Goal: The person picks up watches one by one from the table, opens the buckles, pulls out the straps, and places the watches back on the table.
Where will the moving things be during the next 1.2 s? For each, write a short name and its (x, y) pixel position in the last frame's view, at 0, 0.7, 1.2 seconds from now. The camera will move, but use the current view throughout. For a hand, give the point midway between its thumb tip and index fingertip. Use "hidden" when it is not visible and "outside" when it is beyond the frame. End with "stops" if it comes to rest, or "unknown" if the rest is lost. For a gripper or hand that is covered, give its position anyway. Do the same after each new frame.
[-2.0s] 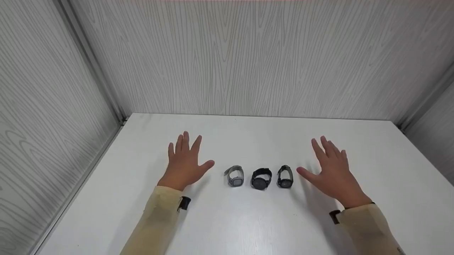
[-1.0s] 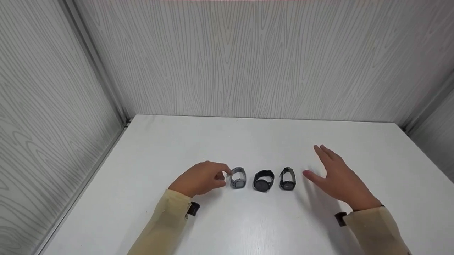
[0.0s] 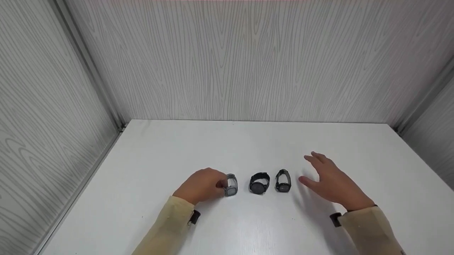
gray digital wristwatch: (231, 186) (239, 165) (256, 167)
left hand: (222, 188) (232, 170) (246, 173)
right hand: (298, 164) (291, 159) (260, 158)

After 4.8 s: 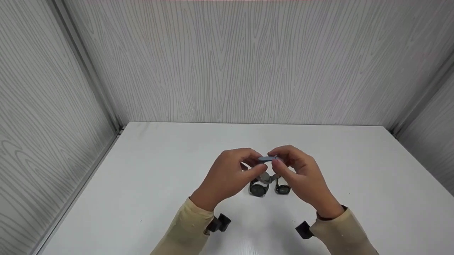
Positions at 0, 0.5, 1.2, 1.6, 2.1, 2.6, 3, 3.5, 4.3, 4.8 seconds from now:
gray digital wristwatch: (267, 171) (270, 174) (270, 174) (265, 173) (264, 176) (264, 178) (265, 179) (261, 183) (260, 184) (261, 188)
left hand: (264, 161) (261, 163) (265, 171) (264, 166) (262, 161) (266, 166) (267, 166) (265, 168) stops
right hand: (267, 157) (270, 160) (266, 158) (263, 159) (269, 158) (267, 164) (267, 164) (266, 166) (265, 168) (264, 169)

